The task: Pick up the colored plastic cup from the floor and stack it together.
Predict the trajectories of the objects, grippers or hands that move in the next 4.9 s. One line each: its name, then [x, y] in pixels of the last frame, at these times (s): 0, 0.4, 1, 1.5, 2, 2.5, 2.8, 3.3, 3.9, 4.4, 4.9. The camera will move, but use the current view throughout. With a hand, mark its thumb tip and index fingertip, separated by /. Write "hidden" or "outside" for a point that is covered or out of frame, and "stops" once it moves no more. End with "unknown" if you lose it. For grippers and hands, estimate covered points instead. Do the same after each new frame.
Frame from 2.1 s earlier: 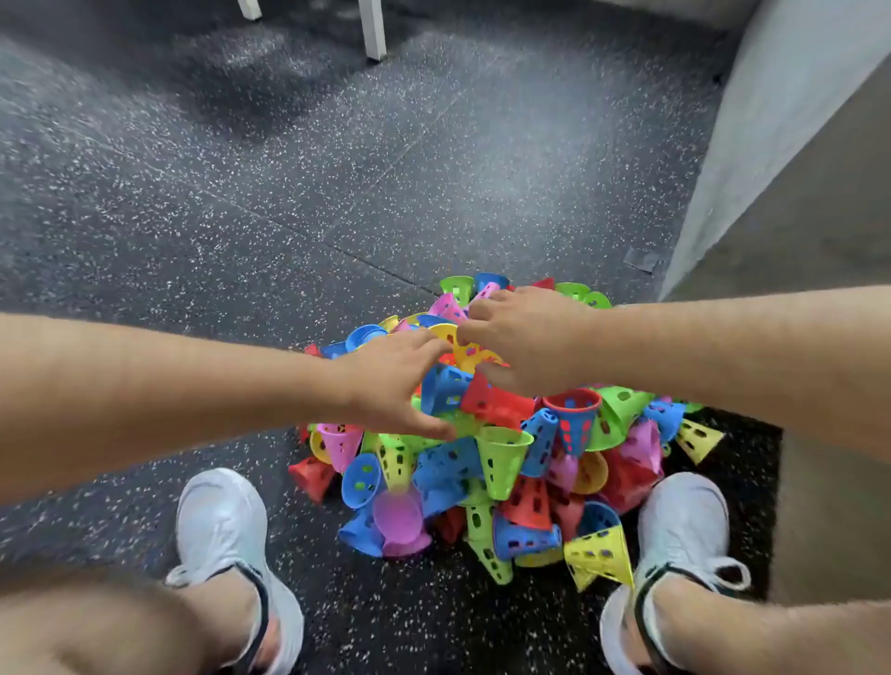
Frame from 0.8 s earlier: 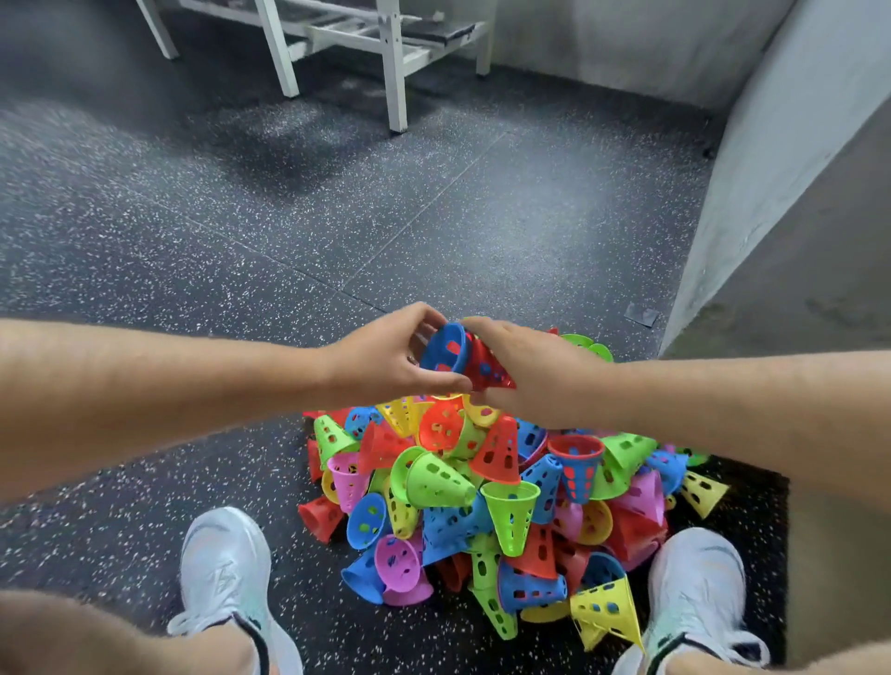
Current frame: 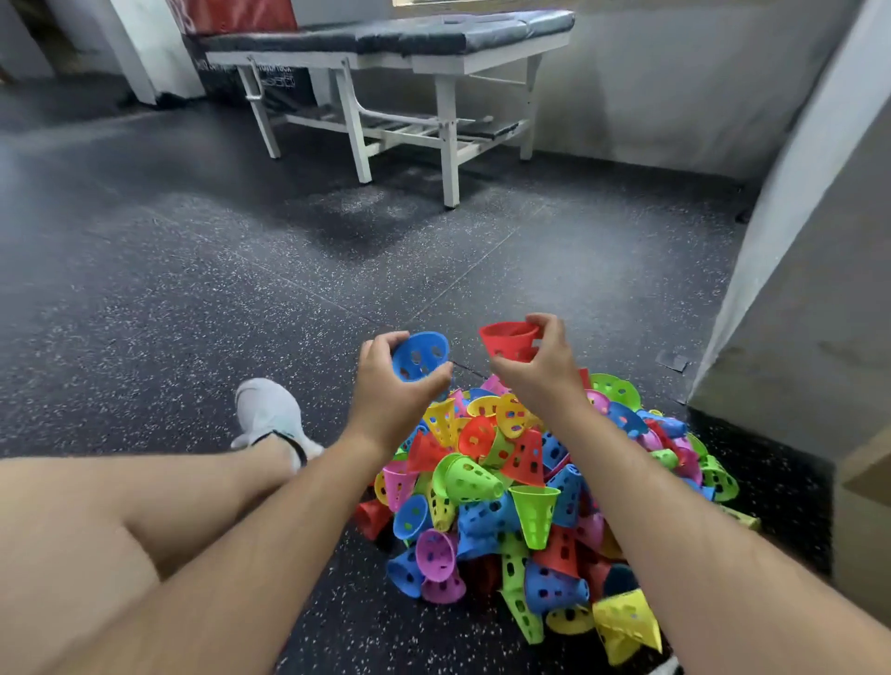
blue plastic cup: [420, 356] [401, 421] [384, 456] [305, 532] [325, 540] [320, 532] [333, 517] [337, 508] [345, 502] [345, 509] [354, 506]
red plastic cup: [510, 342] [411, 363] [387, 439] [303, 520] [326, 528] [321, 518] [331, 502] hidden hidden hidden hidden
red plastic cup: [372, 519] [372, 519] [372, 519] [372, 519] [359, 514] [361, 479] [360, 487] [346, 494] [356, 493] [357, 499] hidden
green plastic cup: [384, 446] [384, 446] [384, 446] [384, 446] [384, 446] [384, 446] [384, 446] [384, 446] [372, 434] [371, 452] [378, 488]
left hand: [449, 369]/[412, 339] [436, 433]/[391, 396] [413, 462]/[376, 416] [327, 536]/[292, 507] [339, 550]/[317, 509] [341, 536]/[314, 501] [358, 528]/[334, 486] [362, 512]/[335, 476] [373, 502]/[343, 475] [378, 507]/[346, 475] [389, 524]/[378, 475]
right hand: [489, 359]/[523, 320] [403, 377]/[420, 336] [385, 456]/[395, 423] [368, 500]/[362, 494] [361, 530]/[360, 509] [340, 500]/[366, 448] [338, 494]/[350, 486] [344, 483]/[364, 457] [371, 461]/[369, 435] [353, 468]/[372, 440] [358, 496]/[373, 472]

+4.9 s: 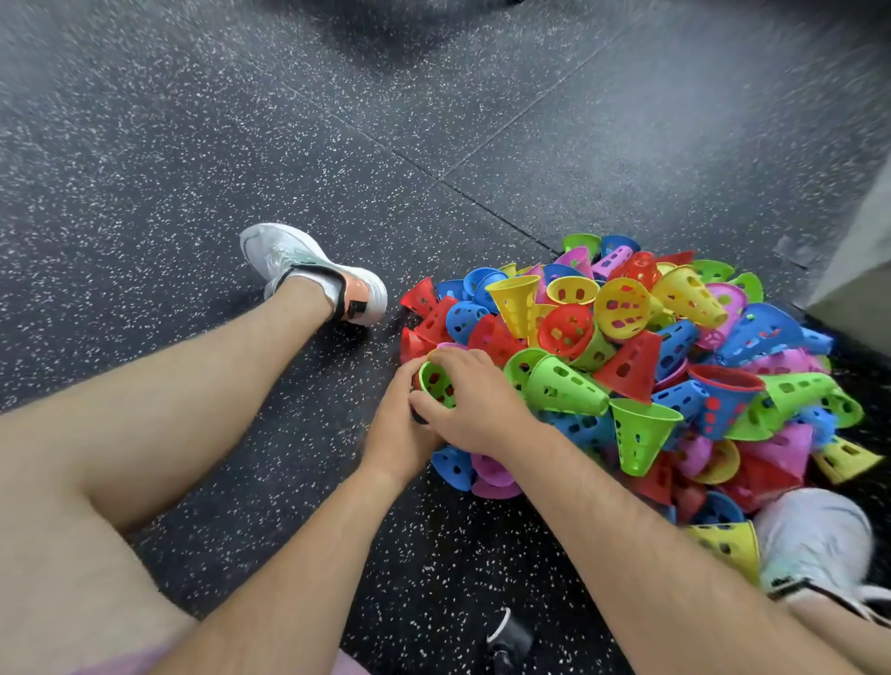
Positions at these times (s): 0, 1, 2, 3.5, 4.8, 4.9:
blue plastic cup: [406, 400] [432, 397] [456, 378] [481, 425] [511, 398] [532, 394]
red plastic cup: [494, 338] [486, 317] [468, 356] hidden hidden hidden
yellow plastic cup: [514, 302] [514, 302] [511, 311] [495, 404] hidden hidden
green plastic cup: [564, 387] [564, 387] hidden [541, 382] [530, 369] [553, 364]
left hand: [448, 424]/[436, 366] [473, 407]/[442, 360] [498, 380]/[463, 317] [522, 442]/[491, 381] [552, 414]/[528, 358] [581, 413]/[553, 358]
right hand: [416, 392]/[430, 361] [486, 337]/[492, 329] [510, 323]/[514, 298] [541, 401]/[544, 336] [551, 362]/[554, 335] [596, 336]/[604, 314]

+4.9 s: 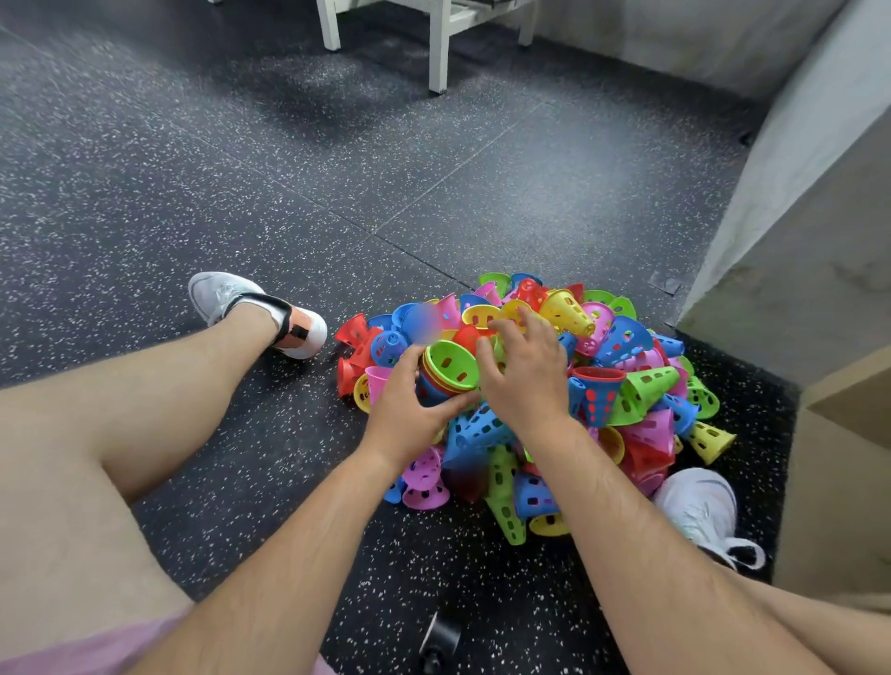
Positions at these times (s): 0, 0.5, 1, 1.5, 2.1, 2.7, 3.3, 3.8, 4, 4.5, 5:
blue plastic cup: [434, 390] [450, 391] [448, 389] [437, 396] [451, 414] [436, 404] [424, 402] [419, 413] [410, 459] hidden hidden
yellow plastic cup: [514, 315] [523, 323] [533, 315] [457, 374] [470, 392] [453, 382] [439, 383] hidden hidden hidden hidden
red plastic cup: [525, 368] [525, 368] [525, 368] [525, 368] [515, 383] [497, 326] [465, 357] [446, 392] [436, 442] [434, 551] [427, 540]
blue plastic cup: [482, 426] [482, 426] [482, 426] [482, 426] [482, 426] [482, 426] [482, 426] [482, 426] [482, 426] [478, 596] [496, 547]
left hand: [474, 402]/[449, 359] [492, 404]/[456, 344] [489, 399]/[453, 343] [471, 409]/[447, 353] [492, 428]/[459, 369] [476, 417]/[446, 368] [467, 414]/[439, 363] [447, 433]/[441, 384] [448, 483]/[431, 430] [437, 601]/[428, 531] [432, 588]/[421, 518]
right hand: [482, 339]/[490, 324] [508, 345]/[522, 327] [501, 323]/[549, 307] [446, 378]/[459, 342] [507, 379]/[535, 347] [490, 332]/[524, 316] [451, 370]/[466, 340] [429, 415]/[448, 365] [466, 442]/[476, 430] [501, 611]/[479, 584] [469, 523]/[494, 476]

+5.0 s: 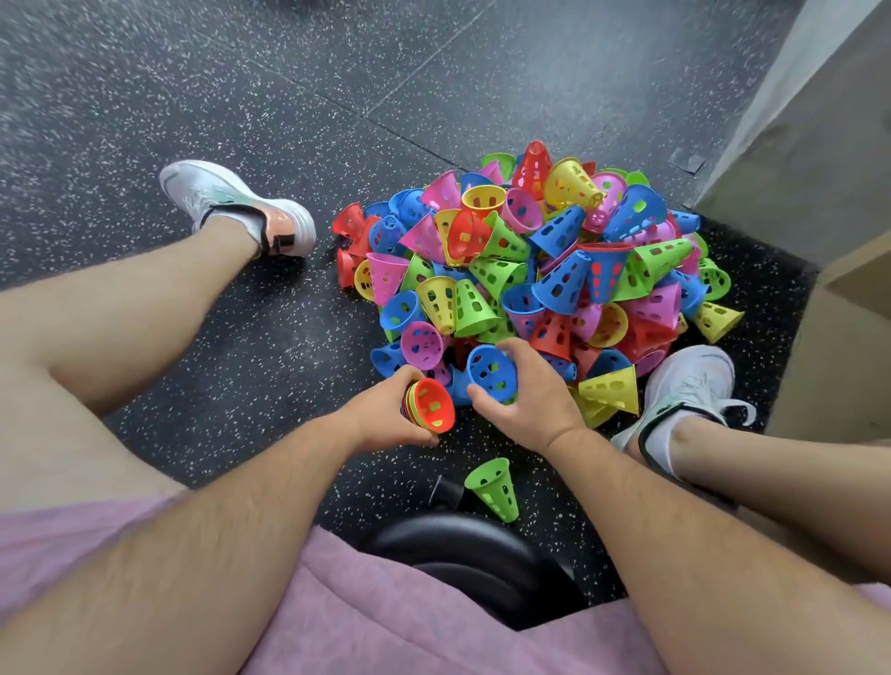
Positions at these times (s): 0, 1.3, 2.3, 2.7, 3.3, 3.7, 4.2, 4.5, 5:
blue plastic cup: hidden hidden [418, 301] [410, 261] [403, 262] [406, 257] [446, 230] [482, 206] [487, 189]
blue plastic cup: [491, 373] [440, 413] hidden hidden hidden hidden hidden hidden hidden
green plastic cup: [493, 488] [485, 465] [439, 255] [421, 214] [413, 215] hidden hidden hidden hidden
red plastic cup: [468, 235] [468, 235] [468, 235] [469, 239] [467, 197] [430, 234] [469, 217] [496, 202] [500, 189]
left hand: [438, 444]/[426, 389] [442, 450]/[437, 396] [455, 316]/[439, 273] [450, 270]/[420, 230] [445, 269]/[416, 233] [447, 262]/[423, 225] [492, 237]/[463, 197] [524, 214]/[498, 177] [527, 198]/[506, 156]
right hand: [471, 386]/[496, 347] [489, 438]/[489, 441] [455, 273]/[453, 267] [484, 246]/[465, 223] [464, 191]/[479, 200] [427, 233]/[436, 209] [480, 174]/[486, 133] [541, 139]/[546, 106] [537, 176]/[520, 155]

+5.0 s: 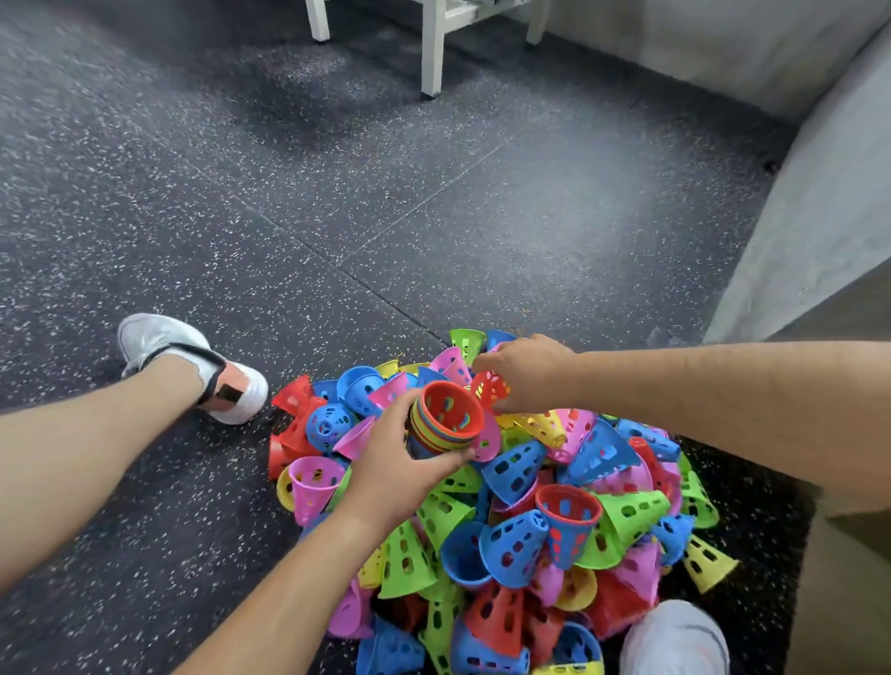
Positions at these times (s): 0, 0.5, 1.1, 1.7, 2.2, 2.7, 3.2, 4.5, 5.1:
blue plastic cup: [423, 444] [418, 467] [428, 505] [443, 473] [438, 463] [428, 475] hidden hidden hidden
red plastic cup: [451, 409] [444, 429] [468, 460] hidden hidden hidden hidden hidden hidden
red plastic cup: [489, 388] [492, 376] [479, 394] [478, 443] [470, 433] [462, 438] hidden hidden hidden
yellow plastic cup: [536, 426] [536, 426] [536, 426] [536, 426] [501, 404] [512, 396] [472, 463] [437, 478] hidden
blue plastic cup: [514, 470] [514, 470] [514, 470] [514, 470] [514, 470] [514, 470] [514, 470] [516, 457] [409, 448]
left hand: [472, 457]/[449, 407] [467, 483]/[443, 432] [494, 533]/[469, 442] [492, 507]/[470, 437] [483, 493]/[460, 433] [480, 505]/[453, 441] [486, 523]/[466, 460] [458, 536]/[429, 466] [439, 508]/[410, 456]
right hand: [493, 402]/[478, 369] [489, 406]/[504, 342] [473, 453]/[506, 376] [539, 428]/[531, 372] [505, 412]/[508, 399] [531, 387]/[525, 384] [509, 489]/[490, 456] [529, 437]/[521, 437] [431, 460]/[427, 455]

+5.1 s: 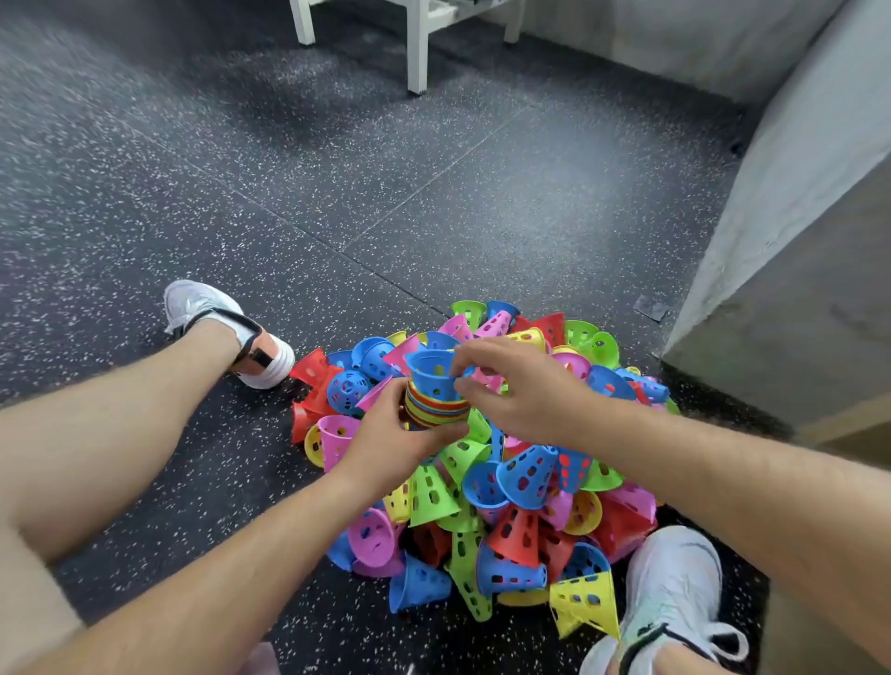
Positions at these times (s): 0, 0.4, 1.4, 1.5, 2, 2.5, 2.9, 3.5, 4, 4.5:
blue plastic cup: [437, 374] [445, 394] hidden hidden hidden hidden hidden hidden hidden hidden
pink plastic cup: [486, 376] [490, 379] [435, 385] [423, 391] [412, 413] [405, 403] hidden hidden hidden hidden
green plastic cup: hidden [479, 429] hidden hidden [456, 414] [449, 357] [402, 399] [420, 436] [411, 436] [400, 435]
green plastic cup: [463, 458] [463, 458] [463, 458] [463, 458] [463, 458] [463, 458] [463, 461] [464, 466] [452, 433] [423, 419]
left hand: [464, 432]/[434, 392] [466, 446]/[438, 398] [444, 448]/[423, 409] [440, 448]/[418, 407] [430, 468]/[402, 421] [433, 459]/[395, 404] [431, 463]/[398, 413] [431, 499]/[410, 442] [423, 500]/[402, 440] [419, 492]/[397, 437]
right hand: [458, 381]/[453, 380] [506, 368]/[507, 344] [454, 397]/[448, 393] [442, 412]/[436, 400] [470, 424]/[455, 391] [473, 355]/[472, 354] [420, 413]/[416, 400] [470, 460]/[502, 489] [468, 439]/[467, 455] [452, 439]/[448, 428]

